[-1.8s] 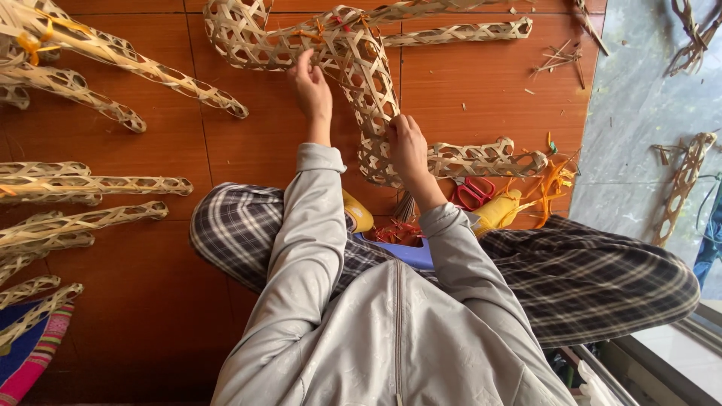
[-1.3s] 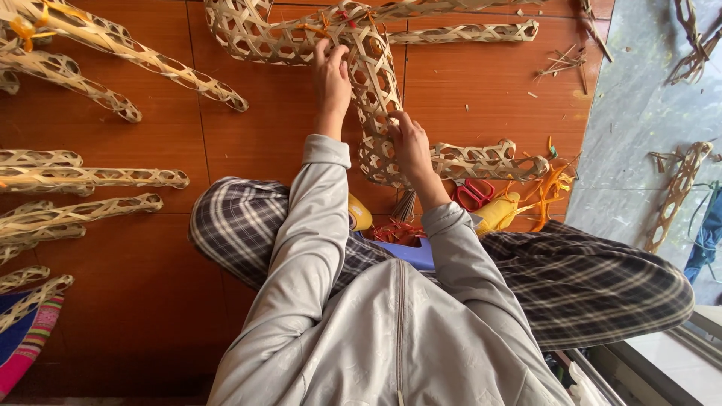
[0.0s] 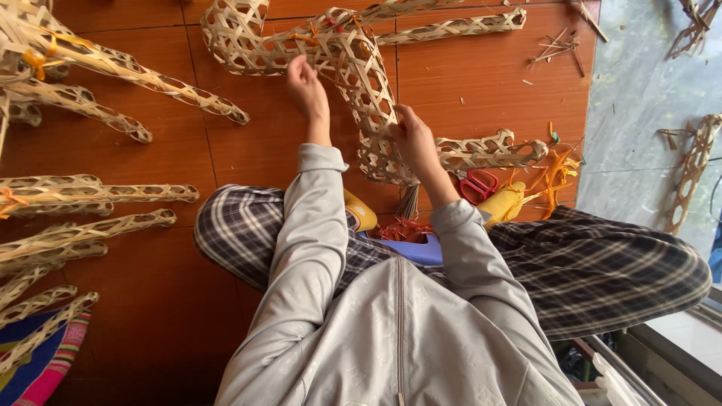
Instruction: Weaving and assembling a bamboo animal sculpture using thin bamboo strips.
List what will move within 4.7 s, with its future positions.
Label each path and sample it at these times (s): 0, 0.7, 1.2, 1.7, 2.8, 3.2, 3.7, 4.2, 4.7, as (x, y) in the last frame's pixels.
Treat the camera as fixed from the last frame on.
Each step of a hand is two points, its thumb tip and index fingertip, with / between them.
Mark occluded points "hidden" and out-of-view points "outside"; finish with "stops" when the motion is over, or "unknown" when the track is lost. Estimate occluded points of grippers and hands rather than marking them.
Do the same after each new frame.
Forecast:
woven bamboo animal sculpture: (367, 88) (379, 94) (427, 12) (445, 14) (432, 2) (435, 13) (429, 4) (450, 28) (439, 35)
left hand: (307, 58)/(310, 51) (362, 85)/(360, 106) (339, 36)/(348, 33) (355, 83)/(346, 80) (326, 52)/(336, 16) (314, 50)/(330, 25) (310, 52)/(324, 33) (324, 67)/(341, 36) (325, 65)/(329, 27)
right hand: (391, 124)/(393, 108) (440, 179)/(454, 151) (457, 148)/(482, 121) (476, 117)/(489, 97) (463, 88)/(482, 68) (497, 82)/(504, 73) (474, 95)/(494, 79) (435, 111)/(475, 47) (436, 100)/(457, 29)

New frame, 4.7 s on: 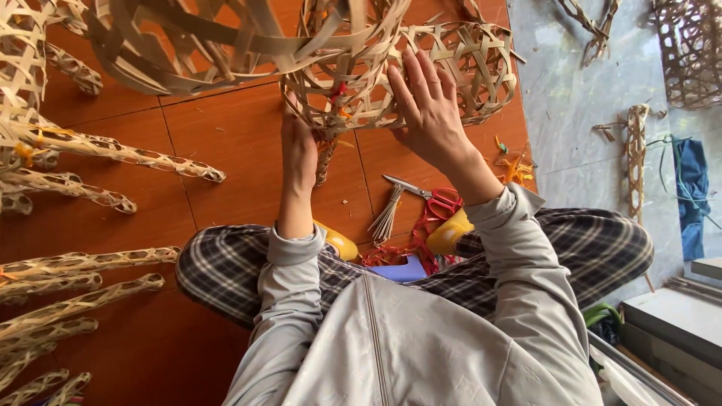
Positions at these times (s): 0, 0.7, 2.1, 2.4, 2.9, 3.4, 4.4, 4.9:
woven bamboo animal sculpture: (384, 73) (386, 70) (324, 81) (332, 1) (298, 141) (302, 165) (367, 165) (333, 35)
left hand: (299, 113)/(297, 85) (300, 111)/(296, 84) (213, 49)/(227, 28) (108, 29)/outside (364, 169)/(361, 160) (366, 209)/(372, 200) (382, 208)/(385, 188) (291, 46)/(262, 12)
right hand: (394, 124)/(393, 65) (403, 120)/(409, 58) (461, 86)/(450, 84) (495, 47)/(504, 25) (459, 198)/(463, 183) (473, 282)/(471, 254) (478, 288)/(493, 278) (407, 194)/(424, 172)

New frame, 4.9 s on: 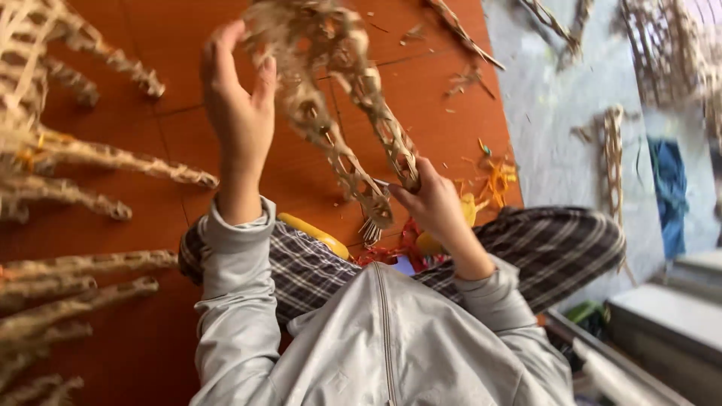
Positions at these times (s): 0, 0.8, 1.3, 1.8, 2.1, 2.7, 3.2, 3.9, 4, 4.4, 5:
woven bamboo animal sculpture: (310, 45) (324, 91) (339, 79) (338, 86) (347, 81) (335, 75) (335, 73) (336, 69) (342, 73) (333, 96) (330, 50)
left hand: (269, 56)/(240, 26) (326, 146)/(295, 101) (312, 136)/(296, 98) (309, 141)/(298, 100) (317, 126)/(312, 96) (314, 114)/(313, 88) (321, 117)/(314, 86) (308, 115)/(303, 81) (310, 115)/(306, 80) (296, 99)/(285, 70) (277, 109)/(268, 100)
right hand: (390, 195)/(405, 172) (408, 184)/(404, 165) (397, 122)/(388, 93) (398, 120)/(394, 91) (386, 109)/(400, 56) (343, 95)/(357, 25) (353, 79)/(344, 18) (394, 100)/(417, 67) (377, 131)/(389, 87) (431, 84)/(424, 79) (463, 145)/(465, 145)

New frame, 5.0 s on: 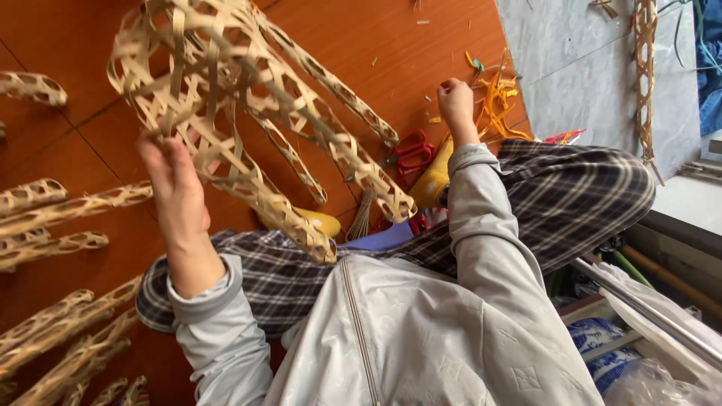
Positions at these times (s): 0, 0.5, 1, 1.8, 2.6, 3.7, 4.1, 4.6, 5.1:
woven bamboo animal sculpture: (209, 62) (228, 77) (228, 77) (228, 77) (228, 77) (228, 77) (228, 77) (238, 49) (261, 52)
bundle of thin bamboo strips: (362, 214) (362, 214) (362, 214) (360, 220) (363, 224) (343, 237) stops
single thin bamboo strip: hidden hidden hidden hidden hidden hidden hidden (285, 102) (273, 80)
left hand: (176, 156)/(165, 137) (131, 140)/(98, 115) (154, 145)/(136, 136) (360, 209)/(353, 197) (329, 178)/(332, 180) (179, 134)/(179, 139) (159, 121)/(153, 116) (196, 43)/(179, 28) (221, 55)/(181, 6)
right hand: (438, 85)/(441, 84) (425, 112)/(429, 115) (373, 191)/(371, 190) (366, 189)/(368, 185) (375, 182)/(375, 182) (393, 263)/(380, 271) (367, 187)/(349, 189) (298, 125)/(286, 115) (291, 108)/(279, 93)

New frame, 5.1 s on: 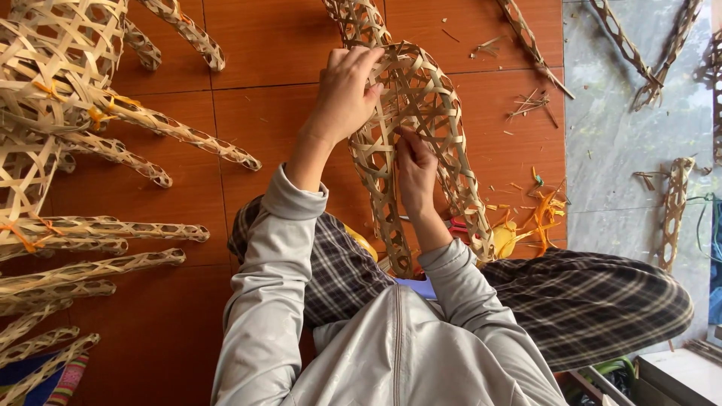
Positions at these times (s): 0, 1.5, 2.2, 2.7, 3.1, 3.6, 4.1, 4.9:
woven bamboo animal sculpture: (404, 96) (391, 100) (391, 110) (388, 109) (390, 107) (388, 116) (390, 113) (391, 109)
single thin bamboo strip: (398, 117) (392, 104) (391, 114) (389, 119) (389, 117) (398, 131) (400, 129) (401, 124)
left hand: (383, 85)/(381, 46) (374, 95)/(374, 67) (377, 86)/(356, 56) (373, 85)/(365, 78) (374, 81)/(362, 70) (369, 96)/(372, 86) (382, 111)/(366, 66) (380, 106)/(367, 80)
right hand: (400, 141)/(397, 127) (407, 136)/(400, 122) (407, 143)/(402, 136) (401, 150)/(397, 138) (404, 145)/(401, 139) (411, 169)/(410, 166) (411, 162)/(411, 158) (412, 155)/(411, 153)

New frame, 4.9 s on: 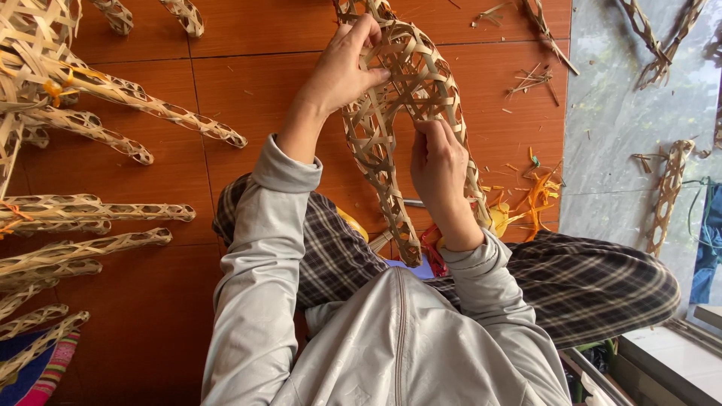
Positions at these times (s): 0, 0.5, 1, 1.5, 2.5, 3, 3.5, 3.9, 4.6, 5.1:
left hand: (388, 75)/(376, 44) (388, 75)/(375, 49) (391, 75)/(374, 53) (390, 74)/(374, 57) (382, 157)/(338, 101) (389, 142)/(362, 90) (389, 134)/(344, 84) (390, 138)/(348, 88) (395, 137)/(350, 85) (393, 142)/(356, 86)
right hand: (420, 130)/(420, 128) (416, 136)/(419, 135) (421, 128)/(422, 127) (418, 128)/(419, 127) (434, 180)/(460, 130) (434, 174)/(464, 136) (425, 129)/(412, 106) (418, 129)/(413, 110) (517, 70)/(556, 38) (420, 98)/(415, 85)

